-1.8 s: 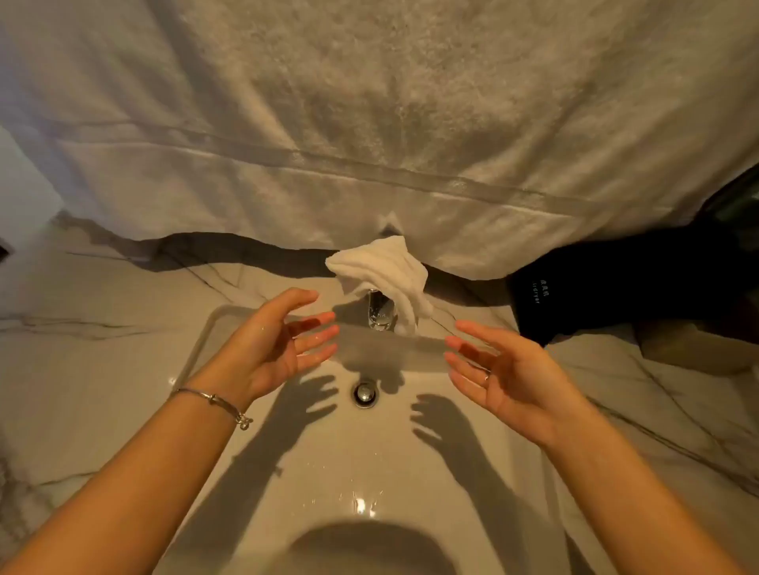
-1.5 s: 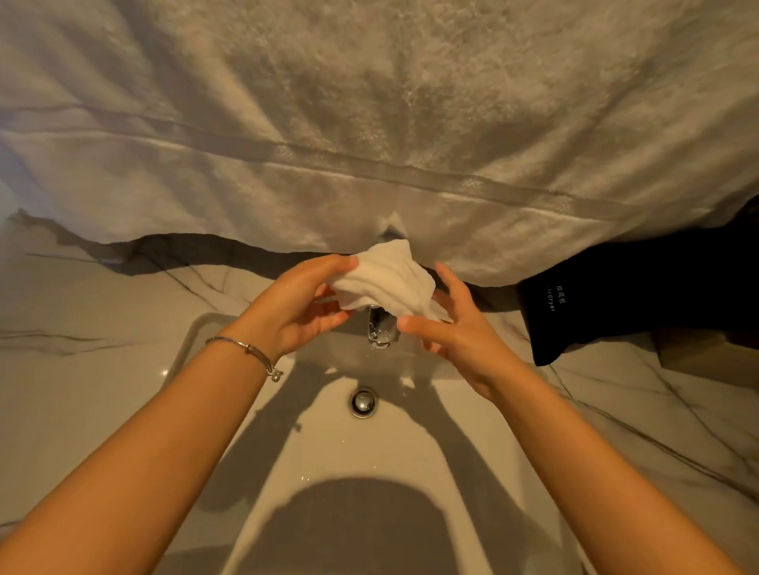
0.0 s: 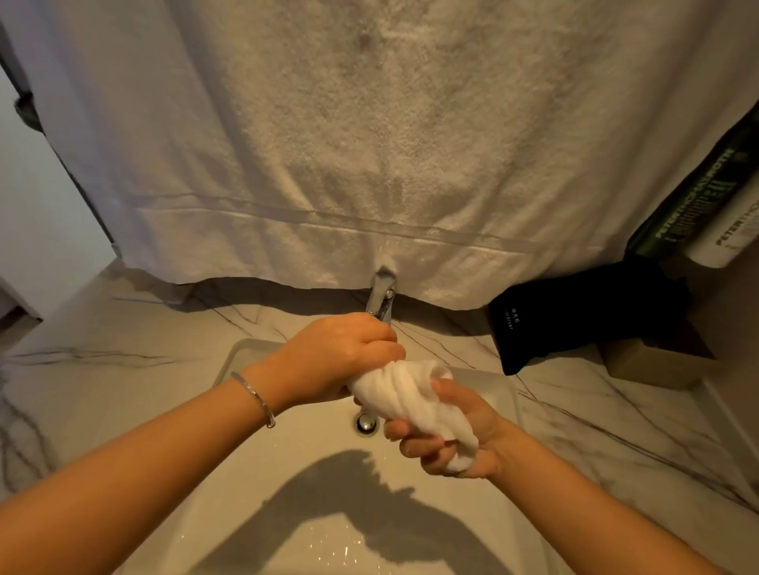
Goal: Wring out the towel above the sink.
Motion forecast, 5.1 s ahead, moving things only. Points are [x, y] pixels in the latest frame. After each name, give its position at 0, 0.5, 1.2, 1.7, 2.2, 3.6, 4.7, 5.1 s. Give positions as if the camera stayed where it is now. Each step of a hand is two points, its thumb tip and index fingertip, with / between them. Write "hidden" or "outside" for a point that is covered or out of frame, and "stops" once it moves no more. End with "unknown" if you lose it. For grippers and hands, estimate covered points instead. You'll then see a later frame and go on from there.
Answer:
small white towel: [409, 401] [381, 420] [399, 448] [391, 431] [414, 424] [392, 435] [384, 397] [388, 403]
left hand: [372, 388]/[391, 362] [350, 450]/[353, 445] [386, 392]/[382, 383] [369, 458]/[375, 434] [386, 399]/[379, 376] [382, 406]/[392, 387] [383, 429]/[385, 421] [383, 436]/[387, 428]
right hand: [427, 390]/[379, 418] [383, 438]/[376, 401] [371, 444]/[338, 444] [388, 455]/[388, 412] [419, 405]/[366, 403] [377, 477]/[364, 466] [394, 403]/[386, 364] [397, 407]/[390, 370]

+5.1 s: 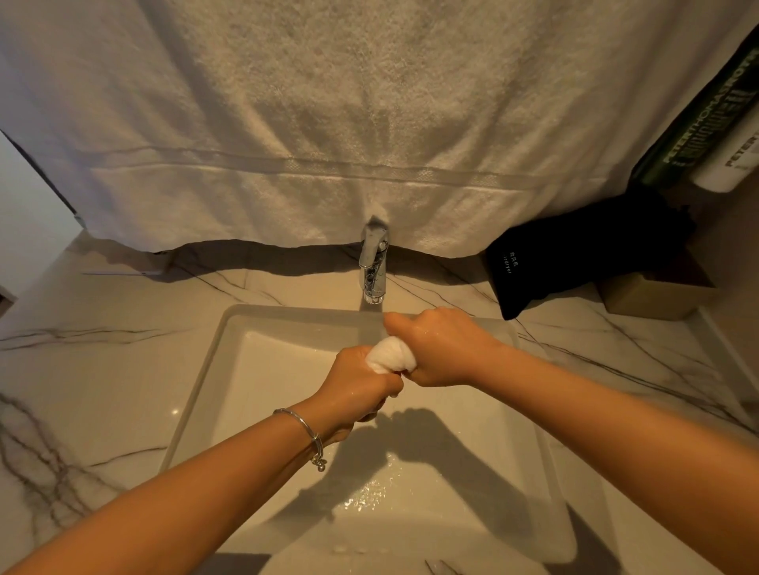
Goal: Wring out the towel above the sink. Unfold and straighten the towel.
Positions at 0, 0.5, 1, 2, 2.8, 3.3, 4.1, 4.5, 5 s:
small white towel: [390, 357] [396, 368] [432, 371] [447, 374] [442, 385] [490, 435] [477, 304] [450, 428] [439, 364]
left hand: [387, 390]/[391, 382] [390, 396]/[390, 382] [408, 320]/[408, 299] [403, 310]/[429, 306] [315, 313]/[333, 306] [447, 367]/[460, 341] [331, 200]/[328, 201] [342, 311]/[341, 325] [369, 358]/[375, 363]
right hand: [400, 360]/[390, 324] [403, 388]/[408, 353] [437, 372]/[448, 372] [498, 330]/[475, 342] [552, 350]/[531, 355] [454, 356]/[435, 359] [677, 173]/[660, 194] [549, 316]/[552, 329] [521, 391]/[531, 402]

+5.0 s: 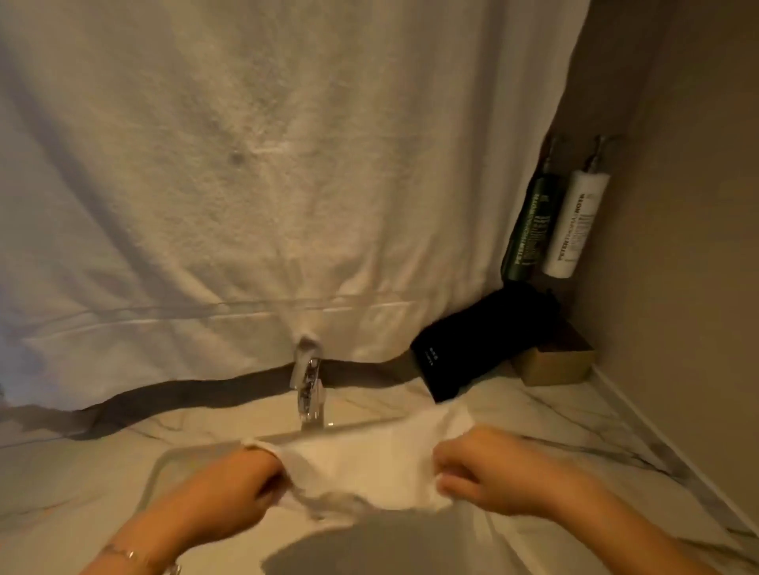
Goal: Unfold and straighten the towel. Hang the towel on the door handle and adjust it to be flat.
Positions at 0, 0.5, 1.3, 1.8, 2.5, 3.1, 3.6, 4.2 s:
small white towel: [362, 466] [374, 287] [456, 458] outside hidden hidden hidden hidden
left hand: [298, 475]/[306, 479] [262, 335]/[292, 325] [330, 402]/[328, 413] [478, 470]/[444, 442] unknown
right hand: [433, 476]/[444, 485] [502, 287]/[485, 293] [553, 413]/[542, 424] outside unknown

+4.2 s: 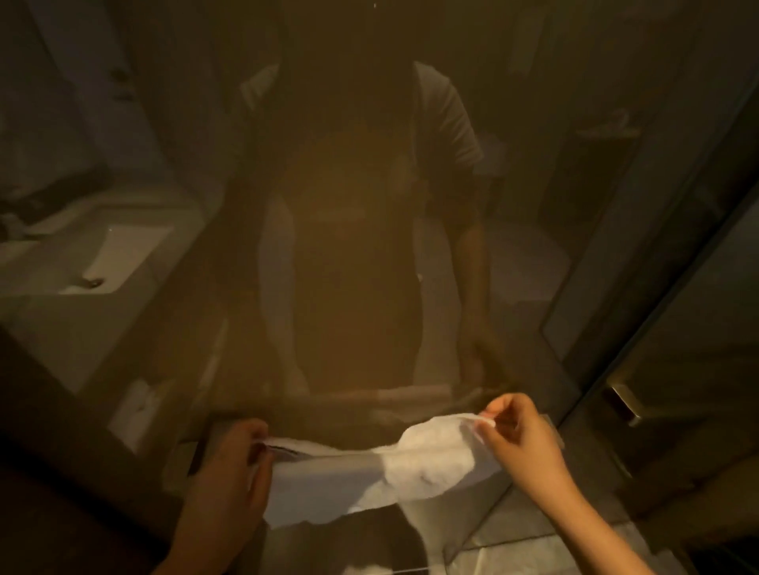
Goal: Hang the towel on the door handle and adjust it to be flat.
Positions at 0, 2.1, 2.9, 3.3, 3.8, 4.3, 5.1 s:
small white towel: [377, 472] [376, 491] [372, 488] [375, 478] [376, 481] stops
left hand: [266, 457]/[268, 431] [253, 541]/[267, 528] [266, 547]/[273, 539] [271, 537]/[267, 508] [286, 509]/[277, 494] [263, 519]/[267, 505] [278, 534]/[277, 519]
right hand: [476, 424]/[486, 414] [479, 499]/[476, 486] [483, 513]/[482, 511] [469, 506]/[467, 470] [473, 497]/[471, 470] [470, 500]/[470, 475] [466, 498]/[465, 497]

